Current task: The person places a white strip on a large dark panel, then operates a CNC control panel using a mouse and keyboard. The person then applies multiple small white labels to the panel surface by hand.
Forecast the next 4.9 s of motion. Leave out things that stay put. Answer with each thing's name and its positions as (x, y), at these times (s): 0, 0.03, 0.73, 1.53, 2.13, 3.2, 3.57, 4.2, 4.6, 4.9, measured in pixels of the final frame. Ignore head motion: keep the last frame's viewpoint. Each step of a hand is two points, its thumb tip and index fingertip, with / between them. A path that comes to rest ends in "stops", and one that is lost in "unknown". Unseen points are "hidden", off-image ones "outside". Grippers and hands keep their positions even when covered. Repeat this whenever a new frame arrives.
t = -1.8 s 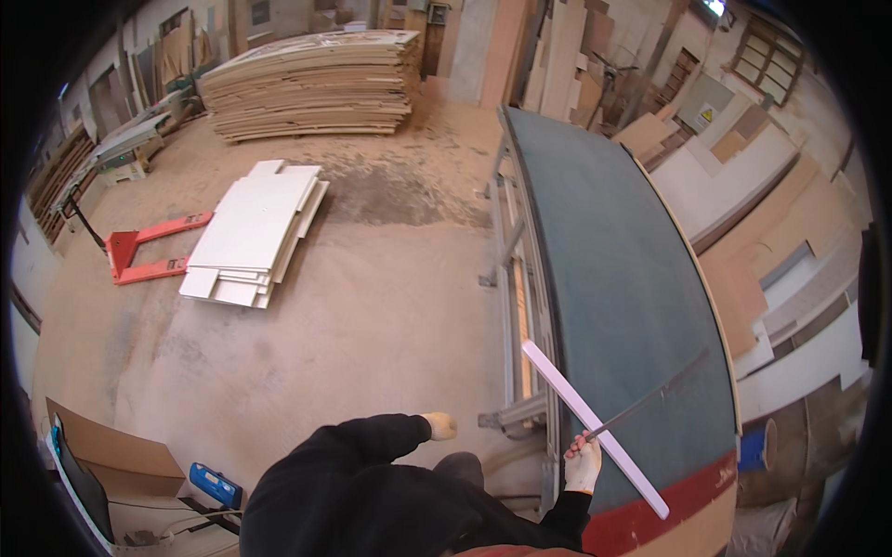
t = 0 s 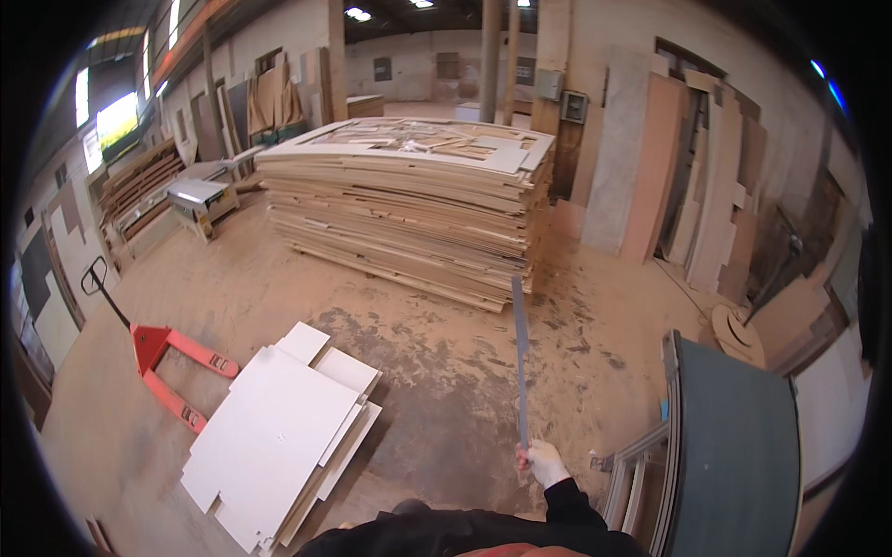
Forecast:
thin dark grey offcut strip: (523, 373) (520, 358) (462, 181) hidden hidden hidden hidden hidden hidden hidden
left hand: (374, 518)/(368, 520) (372, 519)/(366, 522) (369, 316)/(370, 319) (392, 344)/(391, 352) (431, 381)/(429, 388) (492, 494)/(495, 494) (459, 549)/(457, 545) outside outside outside
right hand: (521, 456)/(518, 452) (521, 439)/(519, 435) (485, 234)/(482, 233) (442, 147)/(440, 148) (423, 288)/(422, 290) (370, 470)/(363, 471) (322, 551)/(325, 554) (285, 551)/(285, 543) outside unknown

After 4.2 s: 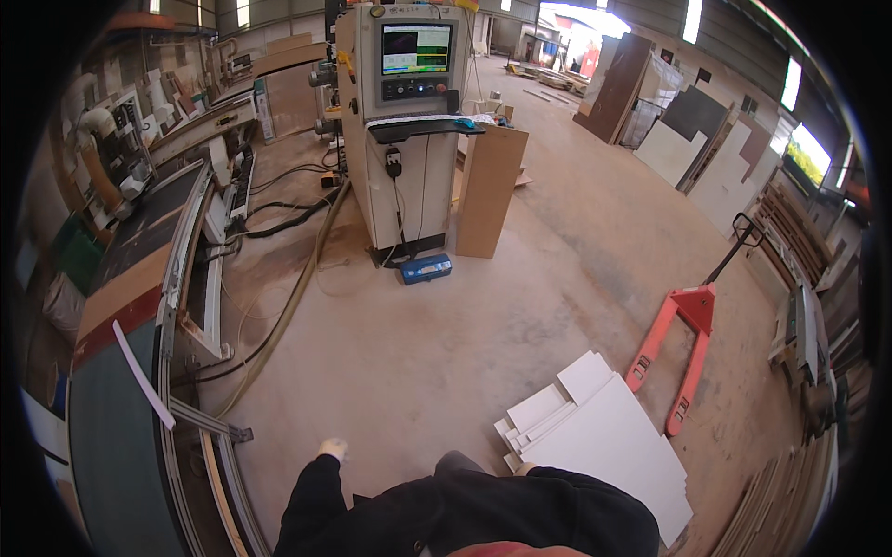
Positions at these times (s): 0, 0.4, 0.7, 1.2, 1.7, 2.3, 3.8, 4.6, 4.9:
long white strip: (138, 376) (138, 376) (138, 376) (138, 376) (138, 376) (138, 376) (138, 376) (146, 373) (147, 360)
yellow air blow gun: (346, 63) (346, 63) (346, 63) (346, 63) (349, 63) (258, 178) (228, 212) (170, 264) (180, 257)
left hand: (345, 448)/(345, 447) (334, 415)/(332, 410) (315, 415)/(315, 415) (275, 326)/(275, 329) (281, 319)/(282, 326) (238, 201)/(246, 199) (187, 393)/(172, 407) (214, 392)/(211, 407) (216, 361)/(216, 380)
right hand: (507, 478)/(514, 476) (457, 403)/(458, 402) (386, 261)/(388, 252) (350, 116)/(348, 104) (356, 75)/(358, 75) (279, 192)/(271, 191) (247, 226)/(244, 229) (187, 275)/(186, 277) (194, 271)/(194, 273)

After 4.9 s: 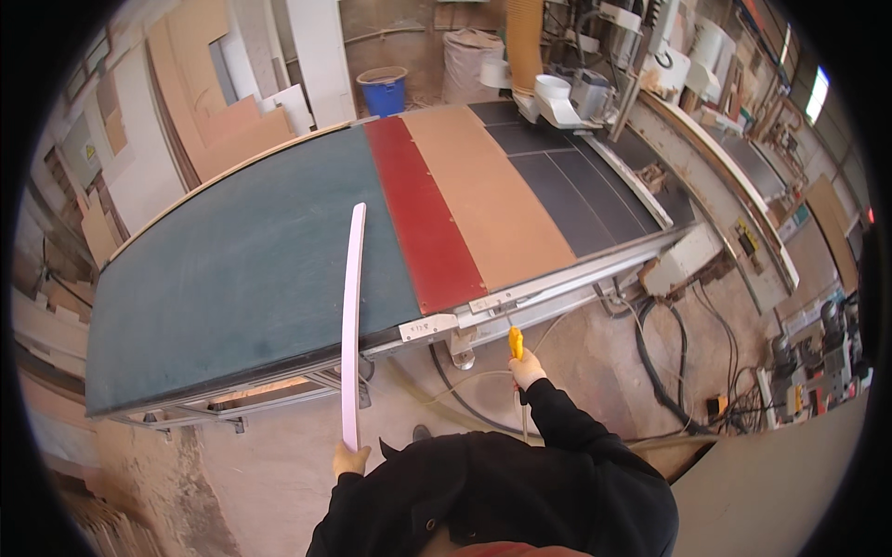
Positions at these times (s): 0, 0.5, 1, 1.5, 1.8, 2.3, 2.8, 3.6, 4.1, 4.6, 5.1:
long white strip: (351, 323) (432, 259) (479, 234) (509, 181) stops
yellow air blow gun: (517, 345) (583, 423) (581, 455) (590, 439) (599, 425) (569, 497) (546, 536) (525, 544) outside (306, 552) (241, 509)
left hand: (368, 447)/(349, 444) (446, 341)/(430, 333) (513, 294)/(500, 293) (436, 420)/(431, 409) (349, 477)/(343, 474) (395, 472)/(391, 460) (330, 514)/(330, 515) outside outside outside outside
right hand: (511, 362)/(510, 359) (565, 437)/(565, 432) (560, 470)/(563, 463) (570, 451)/(572, 447) (580, 433)/(579, 434) (552, 496)/(549, 498) (534, 533)/(529, 537) (518, 542)/(521, 549) outside (327, 549)/(332, 551) (257, 512)/(262, 513)

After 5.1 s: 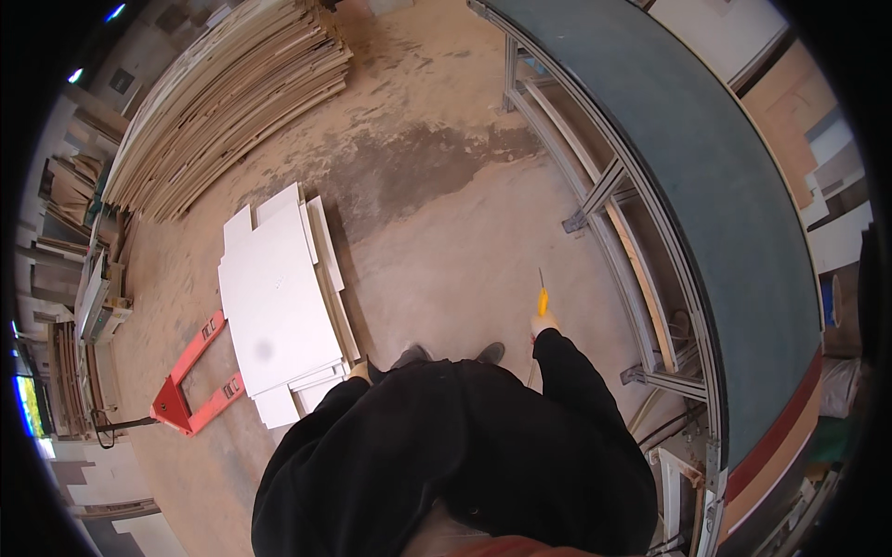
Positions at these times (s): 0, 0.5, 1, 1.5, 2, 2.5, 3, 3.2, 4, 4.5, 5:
yellow air blow gun: (542, 304) (532, 314) (514, 262) (602, 335) (503, 466) (470, 532) outside outside outside outside outside
left hand: (381, 371)/(375, 371) (412, 304)/(406, 305) (466, 196)/(466, 205) (504, 248)/(499, 251) (506, 299)/(500, 298) (533, 391)/(530, 388) (497, 551)/(494, 550) outside outside outside outside
right hand: (534, 316)/(532, 320) (524, 325)/(524, 330) (511, 279)/(508, 278) (578, 334)/(583, 336) (489, 454)/(494, 457) (464, 519)/(466, 522) (492, 553)/outside (498, 554)/outside outside outside outside

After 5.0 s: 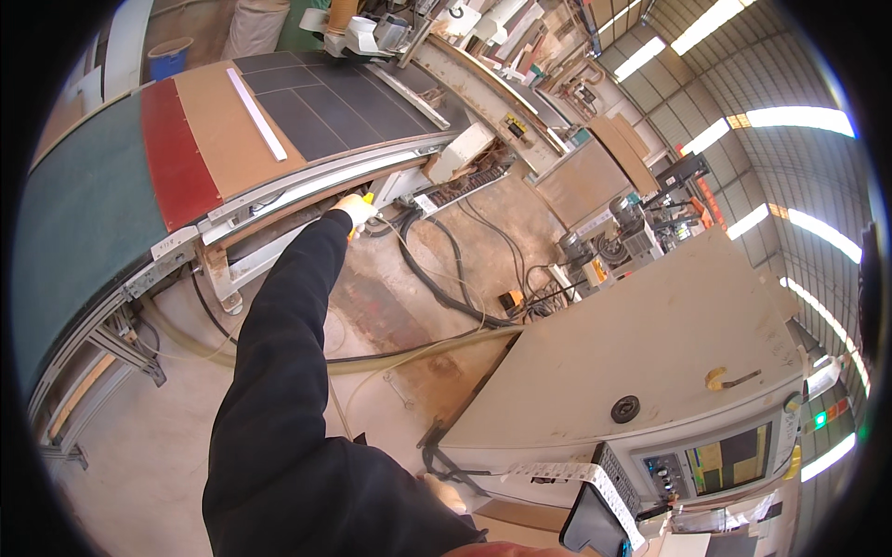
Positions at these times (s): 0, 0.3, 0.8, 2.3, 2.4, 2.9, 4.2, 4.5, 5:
yellow air blow gun: (367, 202) (380, 202) (335, 236) (335, 215) (345, 232) (317, 436) hidden (392, 365) (725, 337)
left hand: (377, 209)/(368, 219) (383, 209)/(377, 216) (340, 246)/(329, 247) (337, 230)/(342, 213) (347, 246)/(344, 233) (305, 436)/(310, 426) (295, 410)/(292, 402) (403, 369)/(385, 359) (724, 341)/(715, 324)
right hand: (415, 489)/(420, 476) (413, 491)/(417, 478) (398, 530)/(399, 517) (340, 523)/(342, 509) (335, 523)/(340, 510) (337, 530)/(336, 525) outside outside (612, 548)/(621, 543)

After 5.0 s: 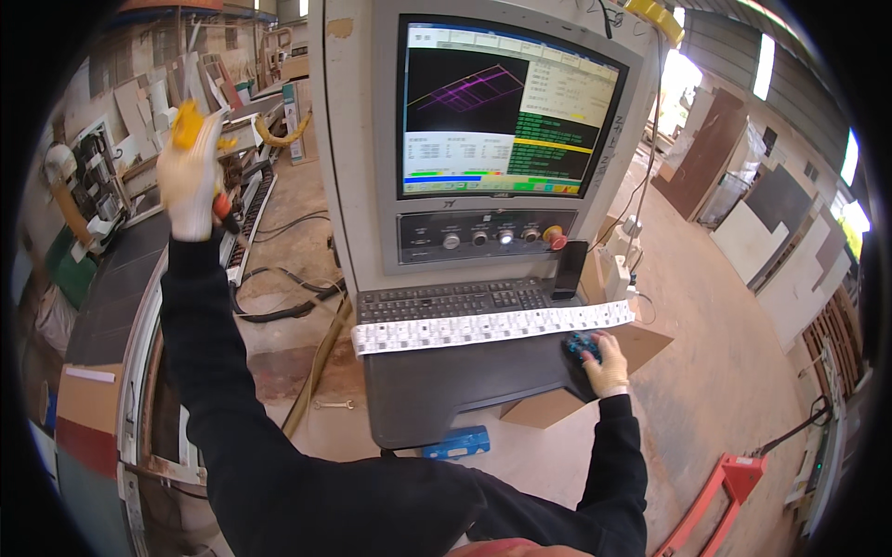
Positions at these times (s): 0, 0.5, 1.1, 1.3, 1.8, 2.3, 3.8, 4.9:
yellow air blow gun: (191, 132) (282, 132) (284, 140) stops
left hand: (215, 123)/(211, 128) (294, 123)/(269, 126) (549, 449)/(543, 440) (526, 455)/(527, 445) (517, 446)/(516, 438) stops
right hand: (584, 356)/(593, 338) (563, 357)/(568, 333) stops

